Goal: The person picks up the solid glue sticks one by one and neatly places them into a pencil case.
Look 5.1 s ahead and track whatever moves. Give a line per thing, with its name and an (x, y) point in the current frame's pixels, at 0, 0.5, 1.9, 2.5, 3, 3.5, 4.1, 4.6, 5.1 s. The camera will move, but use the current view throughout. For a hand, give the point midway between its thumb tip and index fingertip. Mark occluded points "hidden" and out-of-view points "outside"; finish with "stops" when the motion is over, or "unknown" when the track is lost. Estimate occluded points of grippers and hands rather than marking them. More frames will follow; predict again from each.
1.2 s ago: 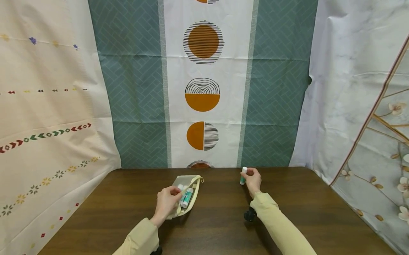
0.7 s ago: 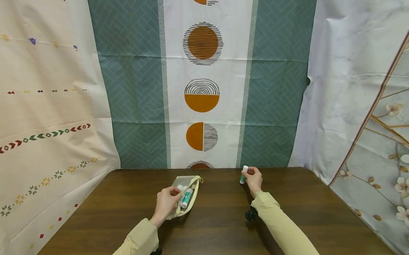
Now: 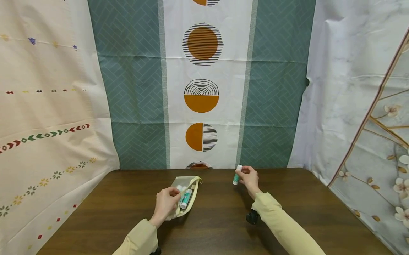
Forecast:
green and white glue stick: (237, 175) (234, 176) (219, 182) (214, 184) (208, 185) (204, 188) (202, 190) (197, 193) (196, 195)
right hand: (237, 170) (234, 172) (219, 176) (214, 178) (208, 179) (203, 182) (201, 185) (196, 189) (195, 191)

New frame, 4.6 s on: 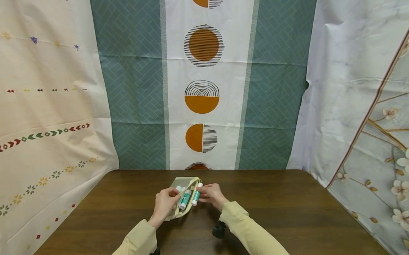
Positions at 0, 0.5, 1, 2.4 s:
green and white glue stick: (197, 194) (195, 196) (193, 198) (187, 198)
right hand: (196, 189) (194, 191) (192, 193) (186, 201)

